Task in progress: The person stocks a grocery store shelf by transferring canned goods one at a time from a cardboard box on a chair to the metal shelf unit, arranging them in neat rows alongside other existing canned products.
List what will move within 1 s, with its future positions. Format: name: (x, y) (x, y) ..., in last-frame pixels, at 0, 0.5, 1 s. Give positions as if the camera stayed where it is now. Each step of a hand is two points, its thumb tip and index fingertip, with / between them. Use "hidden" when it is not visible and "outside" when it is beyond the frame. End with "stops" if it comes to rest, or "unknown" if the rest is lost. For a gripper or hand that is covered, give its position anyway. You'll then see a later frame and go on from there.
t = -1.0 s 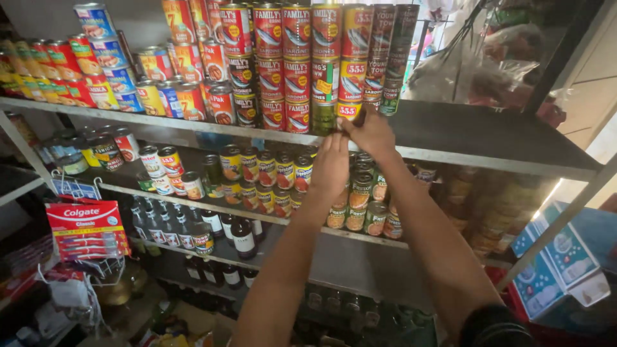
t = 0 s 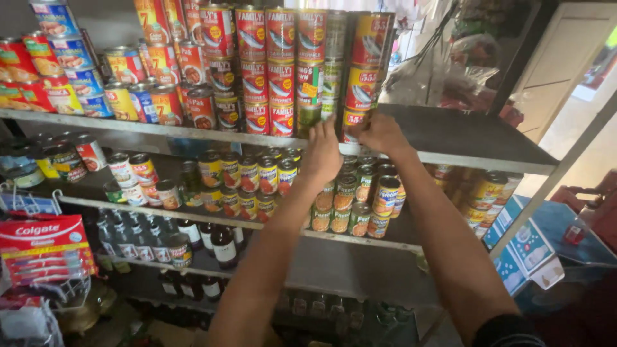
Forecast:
red and yellow 555 sardine can: (371, 39) (368, 35) (387, 123)
left hand: (337, 146)/(333, 121) (378, 54)/(355, 30) (400, 146)/(379, 114)
right hand: (350, 131)/(365, 126) (367, 113)/(396, 78) (375, 170)/(427, 112)

